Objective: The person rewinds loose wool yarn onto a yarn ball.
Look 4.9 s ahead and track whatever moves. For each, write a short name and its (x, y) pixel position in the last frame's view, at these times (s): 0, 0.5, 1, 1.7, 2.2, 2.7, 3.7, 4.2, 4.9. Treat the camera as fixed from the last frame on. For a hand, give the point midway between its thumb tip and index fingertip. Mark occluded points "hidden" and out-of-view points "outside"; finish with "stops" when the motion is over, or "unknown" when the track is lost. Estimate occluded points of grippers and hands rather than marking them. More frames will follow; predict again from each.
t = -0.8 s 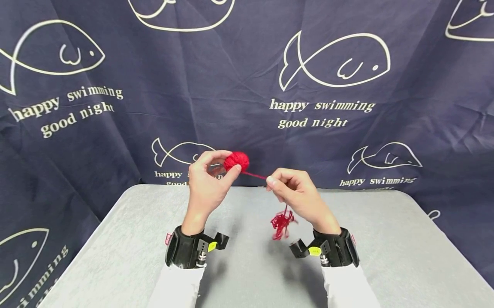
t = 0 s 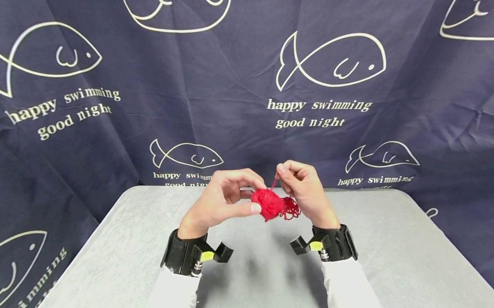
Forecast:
red yarn ball: (268, 204) (240, 155) (238, 172) (265, 200) (243, 159) (242, 176) (250, 163) (242, 169) (269, 205)
left hand: (261, 200) (230, 154) (235, 170) (256, 193) (235, 155) (238, 172) (237, 162) (237, 165) (262, 198)
right hand: (275, 175) (252, 199) (265, 187) (266, 182) (255, 197) (267, 189) (255, 198) (256, 197) (271, 182)

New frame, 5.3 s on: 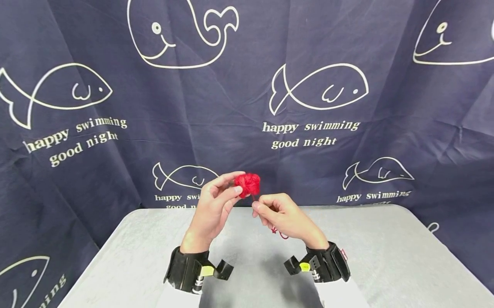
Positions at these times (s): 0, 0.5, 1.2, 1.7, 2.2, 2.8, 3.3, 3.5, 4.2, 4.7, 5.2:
red yarn ball: (248, 185) (245, 197) (259, 208) (243, 178) (245, 198) (254, 234) (220, 168) (222, 169) (247, 205) (270, 229) (245, 179)
left hand: (241, 183) (242, 196) (251, 206) (236, 179) (243, 198) (250, 230) (211, 168) (214, 170) (245, 204) (263, 227) (239, 182)
right hand: (252, 215) (264, 205) (264, 201) (252, 214) (267, 199) (275, 187) (254, 209) (250, 217) (285, 186) (280, 182) (261, 207)

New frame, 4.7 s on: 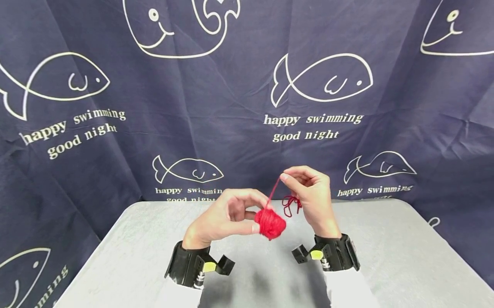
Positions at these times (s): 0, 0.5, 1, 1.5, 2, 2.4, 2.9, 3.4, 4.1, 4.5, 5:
red yarn ball: (270, 223) (246, 173) (241, 184) (262, 224) (259, 188) (242, 170) (232, 169) (225, 167) (249, 187) (266, 211) (266, 207)
left hand: (264, 222) (239, 176) (238, 185) (259, 224) (255, 191) (234, 170) (225, 167) (219, 169) (247, 190) (259, 216) (261, 208)
right hand: (281, 176) (261, 202) (263, 203) (277, 183) (266, 191) (262, 196) (261, 197) (252, 216) (275, 188) (291, 172) (274, 182)

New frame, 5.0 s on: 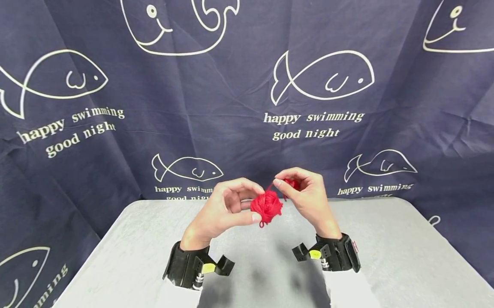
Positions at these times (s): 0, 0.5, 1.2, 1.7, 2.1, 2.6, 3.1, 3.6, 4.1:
red yarn ball: (266, 206) (235, 167) (242, 173) (258, 200) (263, 221) (254, 191) (234, 167) (247, 197) (257, 232)
left hand: (261, 207) (229, 172) (238, 182) (250, 207) (254, 225) (244, 198) (228, 177) (243, 202) (248, 232)
right hand: (274, 182) (254, 201) (262, 196) (278, 183) (281, 180) (260, 198) (253, 207) (270, 187) (277, 177)

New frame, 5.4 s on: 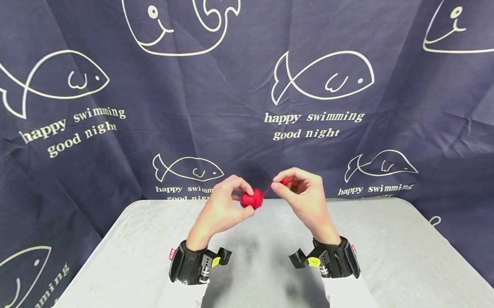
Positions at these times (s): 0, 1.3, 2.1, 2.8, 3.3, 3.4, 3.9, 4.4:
red yarn ball: (252, 199) (236, 167) (254, 207) (258, 207) (239, 169) (239, 169) (244, 175) (249, 198)
left hand: (249, 203) (228, 174) (249, 211) (247, 211) (230, 174) (231, 174) (240, 181) (245, 203)
right hand: (271, 184) (255, 205) (273, 182) (275, 179) (256, 202) (255, 202) (261, 195) (277, 177)

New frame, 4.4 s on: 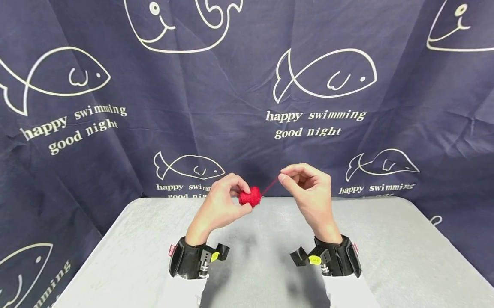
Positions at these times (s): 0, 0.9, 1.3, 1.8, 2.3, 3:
red yarn ball: (250, 197) (233, 168) (233, 165) (257, 188) (257, 197) (260, 198)
left hand: (246, 201) (221, 175) (226, 170) (251, 191) (253, 201) (260, 201)
right hand: (279, 175) (260, 192) (253, 198) (263, 189) (261, 192) (260, 201)

